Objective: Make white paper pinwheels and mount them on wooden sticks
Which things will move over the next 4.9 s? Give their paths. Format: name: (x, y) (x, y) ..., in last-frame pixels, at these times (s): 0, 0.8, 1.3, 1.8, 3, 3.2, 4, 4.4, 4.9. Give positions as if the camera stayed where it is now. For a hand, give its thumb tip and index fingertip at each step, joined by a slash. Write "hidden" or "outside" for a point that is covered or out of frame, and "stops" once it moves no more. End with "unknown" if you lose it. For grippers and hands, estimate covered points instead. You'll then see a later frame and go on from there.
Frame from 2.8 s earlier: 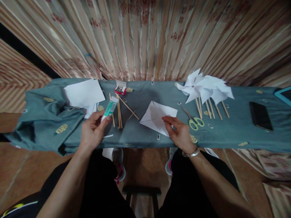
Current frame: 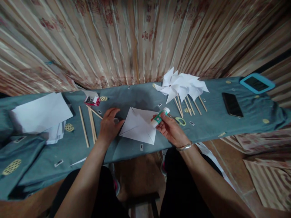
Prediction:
green and white glue stick: (161, 117) (160, 118) (156, 116) (151, 116) (146, 118) (146, 118) (148, 117) (147, 117) (145, 118)
left hand: (122, 119)/(121, 111) (122, 119)/(122, 110) (150, 141)/(150, 127) (149, 143)/(148, 129) (149, 143)/(148, 130) stops
right hand: (162, 113)/(155, 117) (161, 114)/(156, 117) (156, 113)/(154, 115) (145, 119)/(147, 118) (142, 123)/(145, 123) (142, 123)/(146, 123) (143, 120)/(147, 123) (141, 122)/(146, 123) (139, 123)/(144, 124)

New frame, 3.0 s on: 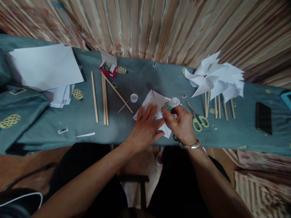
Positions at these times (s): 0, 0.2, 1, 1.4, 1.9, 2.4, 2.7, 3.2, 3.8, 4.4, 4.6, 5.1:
green and white glue stick: (169, 106) (169, 106) (173, 105) (171, 105) (169, 105) (166, 107) (168, 108) (171, 109) (172, 102) (186, 100) (184, 102) (172, 106)
white glue stick cap: (134, 97) (134, 97) (134, 97) (134, 97) (134, 97) (134, 97) (134, 97) (134, 97) (134, 97) (134, 97) (133, 97) (149, 105)
left hand: (163, 134)/(165, 120) (162, 134)/(165, 119) (163, 134)/(165, 120) (163, 134)/(164, 121) (163, 134)/(163, 122) (162, 134)/(164, 120) (163, 134)/(162, 121) (162, 134)/(165, 119) (162, 134)/(165, 120) (149, 111)/(150, 92) (134, 101)/(136, 92) (148, 108)/(153, 99)
right hand: (163, 110)/(166, 112) (163, 110)/(166, 112) (166, 108)/(168, 111) (163, 109)/(166, 112) (160, 109)/(164, 113) (159, 111)/(162, 114) (160, 113)/(162, 114) (164, 113)/(166, 114) (166, 104)/(168, 109) (190, 97)/(182, 98) (191, 96)/(184, 100) (180, 103)/(177, 105)

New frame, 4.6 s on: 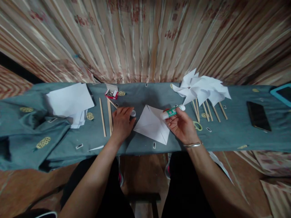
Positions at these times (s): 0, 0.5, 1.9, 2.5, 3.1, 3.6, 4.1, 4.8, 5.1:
green and white glue stick: (173, 112) (163, 116) (150, 129) (98, 133) (90, 123) stops
white glue stick cap: (133, 113) (145, 118) (140, 133) (85, 142) (82, 131) stops
left hand: (133, 116)/(134, 109) (145, 121)/(148, 113) (143, 135)/(144, 128) (96, 141)/(97, 135) (86, 131)/(83, 126) (154, 144)/(158, 139) (156, 142)/(157, 136) stops
right hand: (176, 107)/(172, 111) (166, 114)/(166, 115) (147, 130)/(149, 130) (146, 136)/(143, 130) (168, 132)/(166, 128) (171, 136)/(162, 130) (170, 140)/(161, 131) stops

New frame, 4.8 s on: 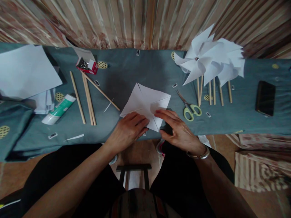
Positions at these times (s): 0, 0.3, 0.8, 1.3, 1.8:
left hand: (146, 129)/(147, 123) (146, 128)/(148, 124) (146, 122)/(147, 115) (144, 122)/(146, 120) (144, 120)/(145, 120)
right hand: (163, 129)/(153, 116) (163, 129)/(153, 117) (152, 115)/(152, 114) (149, 112)/(148, 113) (149, 112)/(148, 113)

